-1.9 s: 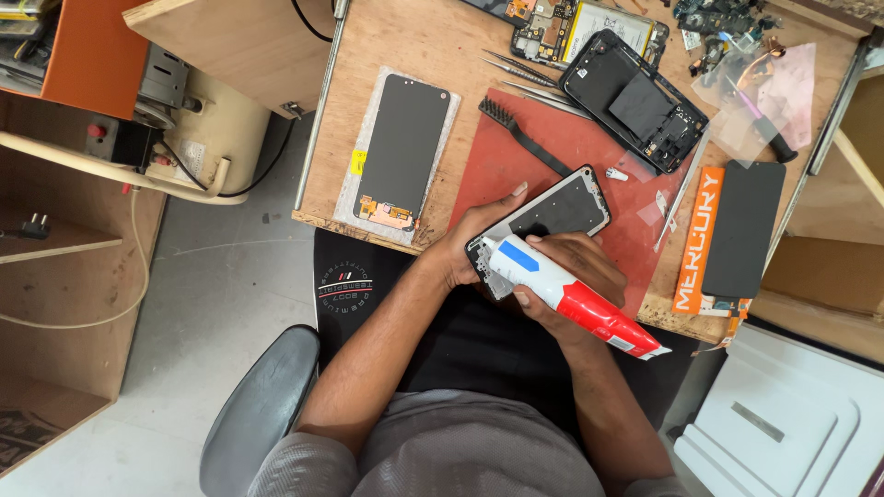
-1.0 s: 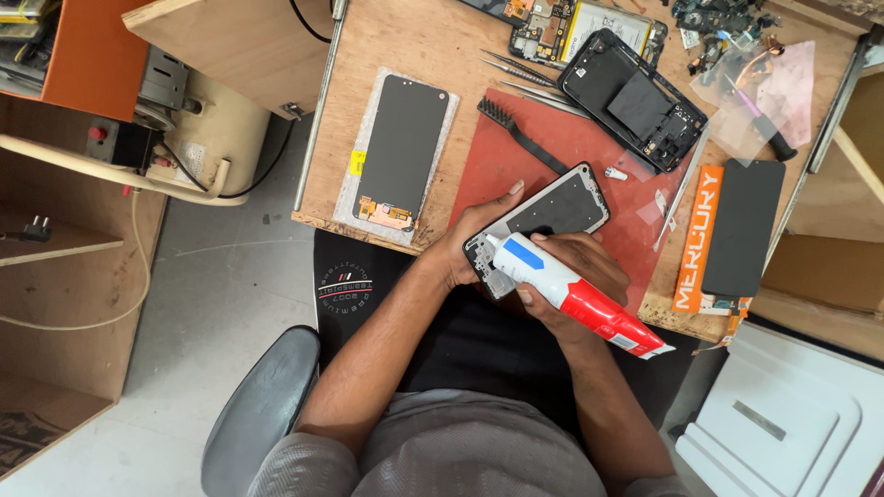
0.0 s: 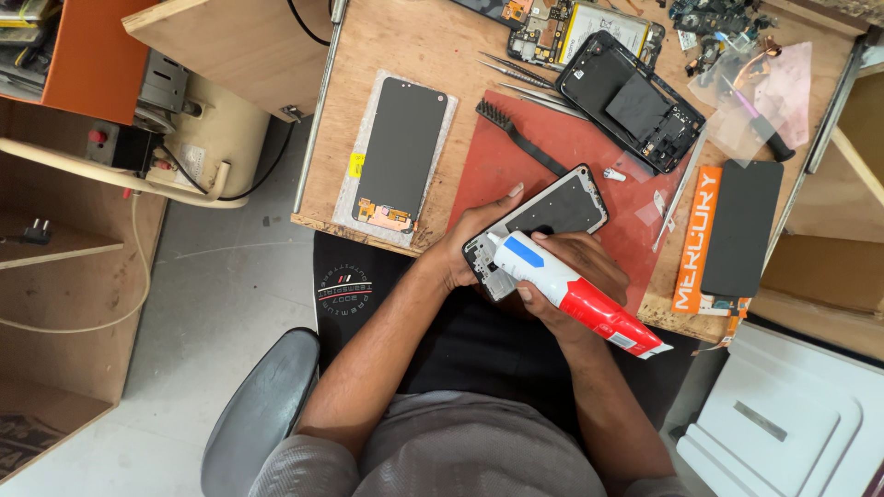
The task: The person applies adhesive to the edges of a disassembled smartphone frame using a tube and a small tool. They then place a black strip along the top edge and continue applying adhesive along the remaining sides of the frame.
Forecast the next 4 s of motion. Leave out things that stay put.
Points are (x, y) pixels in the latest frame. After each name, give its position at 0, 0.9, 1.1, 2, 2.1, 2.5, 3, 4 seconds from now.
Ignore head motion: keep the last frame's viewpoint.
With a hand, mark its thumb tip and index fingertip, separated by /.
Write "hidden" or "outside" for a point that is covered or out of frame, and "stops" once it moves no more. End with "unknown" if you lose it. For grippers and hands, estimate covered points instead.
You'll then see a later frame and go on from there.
red and white adhesive tube: (573, 293) (578, 291) (580, 290) (587, 286) (587, 286) (585, 286) (588, 285) (596, 280)
right hand: (511, 277)/(539, 235) (518, 276)/(544, 232) (519, 274)/(547, 232) (527, 270)/(555, 231) (527, 270)/(556, 231) (526, 270)/(554, 228) (530, 270)/(557, 226) (540, 260)/(567, 219)

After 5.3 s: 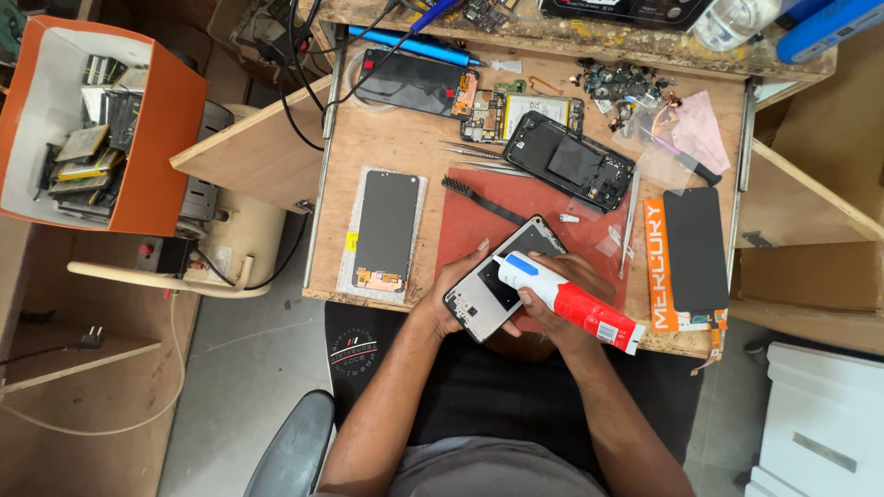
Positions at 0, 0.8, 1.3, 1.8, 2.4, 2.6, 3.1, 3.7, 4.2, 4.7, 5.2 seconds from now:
red and white adhesive tube: (565, 300) (567, 298) (568, 299) (573, 297) (578, 295) (588, 292) (575, 294) (574, 296) (578, 294) stops
right hand: (516, 285)/(534, 253) (516, 286)/(535, 254) (519, 284)/(538, 254) (523, 282)/(542, 252) (529, 280)/(550, 251) (540, 278)/(558, 245) (526, 286)/(546, 250) (523, 286)/(545, 249) (529, 282)/(547, 249) (532, 280)/(550, 249) (533, 276)/(553, 245)

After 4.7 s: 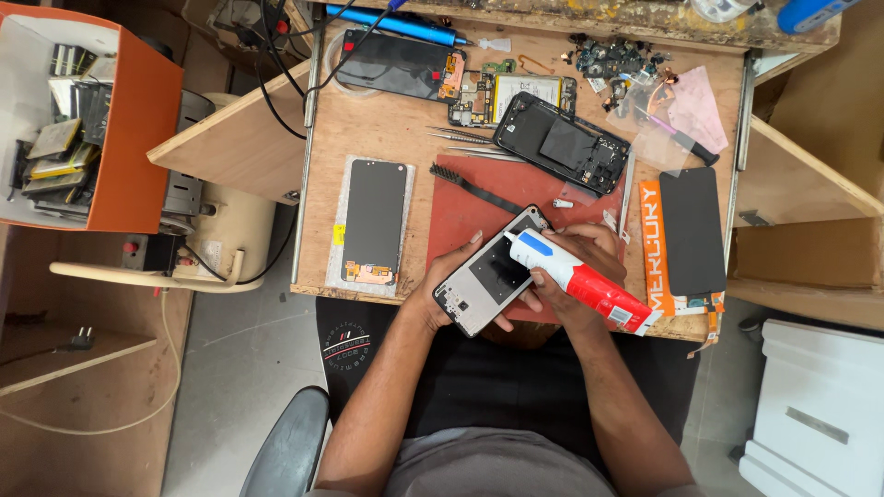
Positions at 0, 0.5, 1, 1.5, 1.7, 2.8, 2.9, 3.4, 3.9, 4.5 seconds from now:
red and white adhesive tube: (577, 280) (579, 279) (582, 278) (582, 278) (585, 276) (591, 273) (591, 272) (594, 268) (612, 268) (526, 316)
right hand: (526, 268)/(544, 235) (527, 264)/(547, 230) (531, 262)/(551, 228) (533, 262)/(553, 228) (534, 260)/(557, 227) (541, 254)/(563, 224) (542, 253)/(564, 224) (545, 252)/(568, 221) (563, 248)/(583, 215) (474, 320)/(480, 279)

